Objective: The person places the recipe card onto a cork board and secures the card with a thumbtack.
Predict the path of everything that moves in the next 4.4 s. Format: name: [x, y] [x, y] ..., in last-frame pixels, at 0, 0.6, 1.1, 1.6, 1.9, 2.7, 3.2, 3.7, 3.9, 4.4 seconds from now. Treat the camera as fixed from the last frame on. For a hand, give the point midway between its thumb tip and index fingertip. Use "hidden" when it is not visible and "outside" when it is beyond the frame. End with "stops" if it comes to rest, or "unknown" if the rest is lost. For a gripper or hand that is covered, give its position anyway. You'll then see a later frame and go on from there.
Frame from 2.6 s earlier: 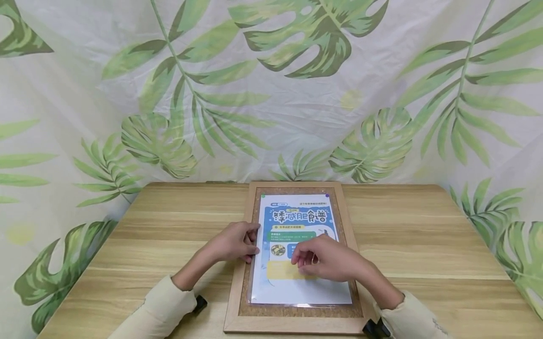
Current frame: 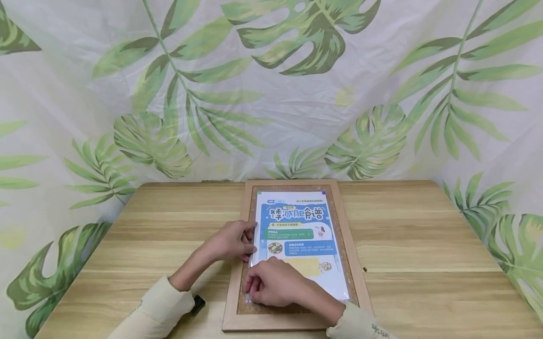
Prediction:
right hand: [241, 293] [242, 293] [242, 293] [245, 292] [263, 281] [317, 260] [332, 260] [343, 259] [348, 261] [353, 267]

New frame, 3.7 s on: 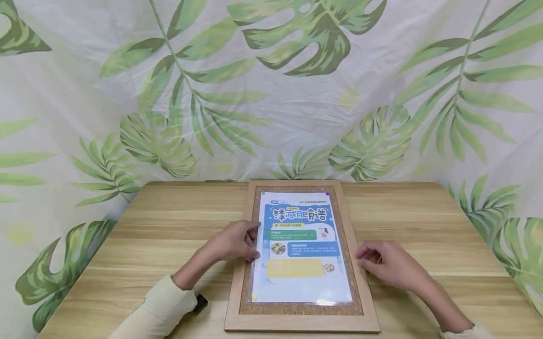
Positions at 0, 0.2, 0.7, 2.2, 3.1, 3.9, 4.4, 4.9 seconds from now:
black thumbtack: [368, 272] [368, 272] [368, 272] [369, 267] [353, 280] [349, 295] stops
right hand: [346, 260] [351, 262] [356, 268] [356, 265] [340, 280] [334, 291] stops

